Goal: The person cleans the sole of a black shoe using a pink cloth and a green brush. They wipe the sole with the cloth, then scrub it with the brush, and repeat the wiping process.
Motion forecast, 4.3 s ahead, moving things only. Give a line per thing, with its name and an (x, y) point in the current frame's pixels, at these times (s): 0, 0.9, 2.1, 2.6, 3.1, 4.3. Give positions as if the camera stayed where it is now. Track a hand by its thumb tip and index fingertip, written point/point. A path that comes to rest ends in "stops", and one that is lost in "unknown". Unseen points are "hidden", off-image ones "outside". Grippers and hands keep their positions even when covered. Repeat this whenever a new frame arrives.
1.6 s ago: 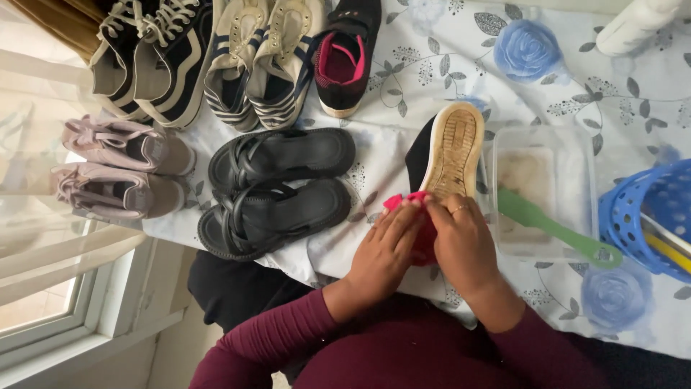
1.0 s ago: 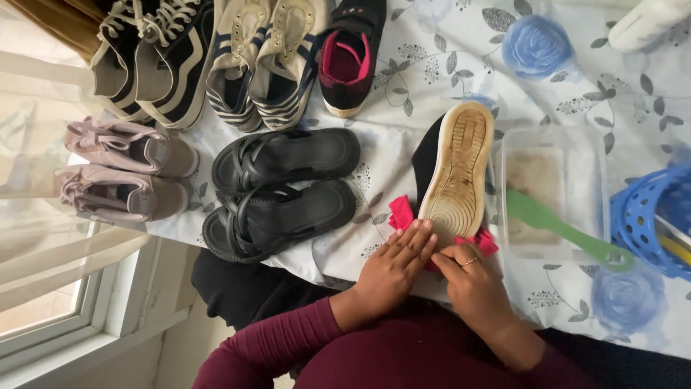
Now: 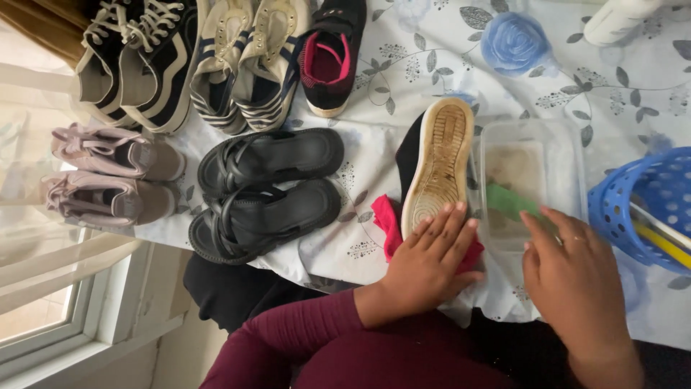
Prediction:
green brush: (531, 218) (529, 220) (539, 208) (467, 210) (462, 202) (464, 193)
left hand: (485, 276)/(474, 221) (516, 268)/(494, 211) (489, 260)/(479, 211) (444, 277)/(434, 236) (440, 282)/(433, 234) (439, 289)/(435, 233)
right hand: (532, 244)/(525, 213) (546, 248)/(531, 208) (547, 238)/(542, 202) (487, 224)/(466, 208) (468, 210)/(465, 212) (476, 203)/(466, 206)

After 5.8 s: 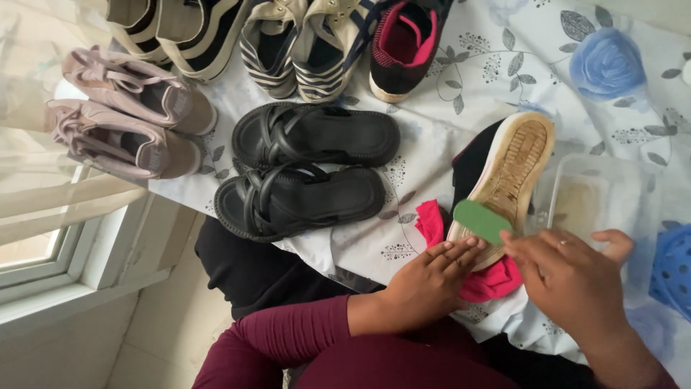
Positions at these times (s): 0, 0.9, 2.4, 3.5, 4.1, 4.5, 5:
green brush: (503, 233) (502, 236) (533, 220) (520, 228) (522, 221) (520, 229) (518, 232)
right hand: (511, 240)/(515, 256) (513, 258)/(506, 257) (544, 243)/(537, 231) (527, 243)/(519, 236) (531, 244)/(523, 233) (525, 245)/(523, 240) (525, 247)/(528, 250)

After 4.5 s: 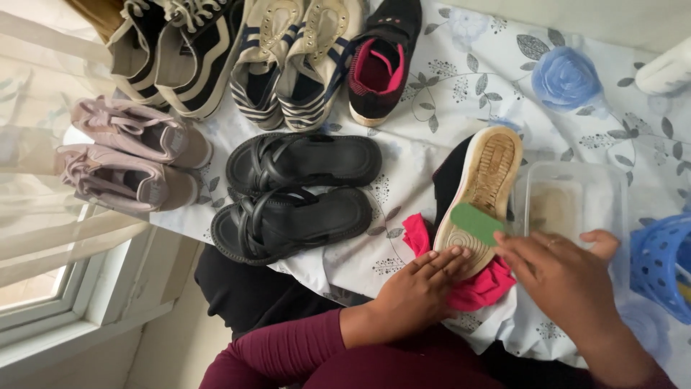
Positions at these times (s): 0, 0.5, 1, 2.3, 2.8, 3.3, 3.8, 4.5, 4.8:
green brush: (498, 234) (497, 238) (487, 241) (489, 234) (488, 243) (497, 226) (489, 234) (485, 247) (492, 231)
left hand: (458, 315)/(469, 260) (456, 316)/(467, 263) (454, 314)/(467, 264) (456, 314)/(465, 265) (456, 315)/(468, 262) (456, 315)/(465, 266) (456, 311)/(469, 262) (459, 313)/(465, 264) (456, 312)/(459, 273)
right hand: (504, 250)/(502, 245) (504, 252)/(508, 255) (491, 248)/(499, 263) (498, 254)/(498, 251) (497, 256)/(494, 252) (502, 238)/(500, 237) (496, 249)/(496, 250) (494, 263)/(492, 257) (505, 248)/(498, 241)

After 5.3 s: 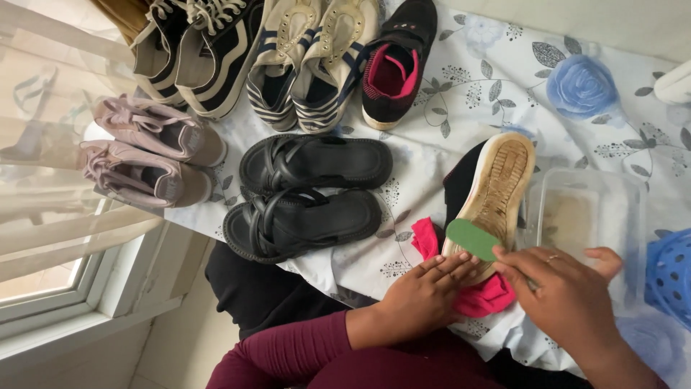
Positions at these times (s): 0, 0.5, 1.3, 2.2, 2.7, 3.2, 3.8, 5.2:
green brush: (494, 250) (527, 223) (514, 228) (513, 224) (508, 229) (508, 234) (494, 249) (497, 240)
right hand: (503, 263)/(498, 257) (532, 235)/(533, 231) (528, 254)/(519, 243) (525, 250)/(520, 237) (517, 255)/(517, 240) (523, 258)/(516, 245) (499, 264)/(497, 254) (503, 263)/(499, 249)

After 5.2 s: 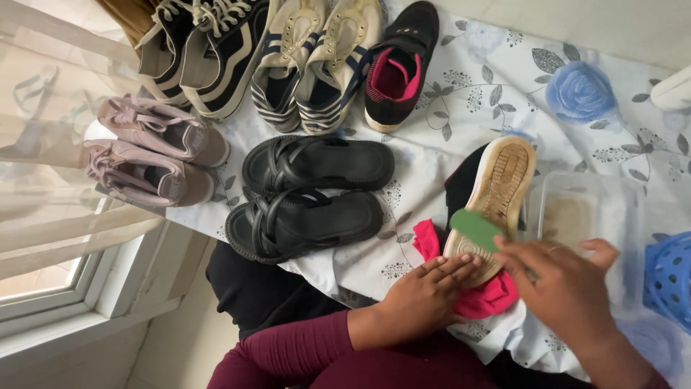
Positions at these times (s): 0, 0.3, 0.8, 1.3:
green brush: (498, 242) (511, 232) (496, 248) (518, 226)
right hand: (504, 264)/(500, 250) (516, 257)/(514, 241) (500, 264)/(499, 250) (524, 247)/(523, 232)

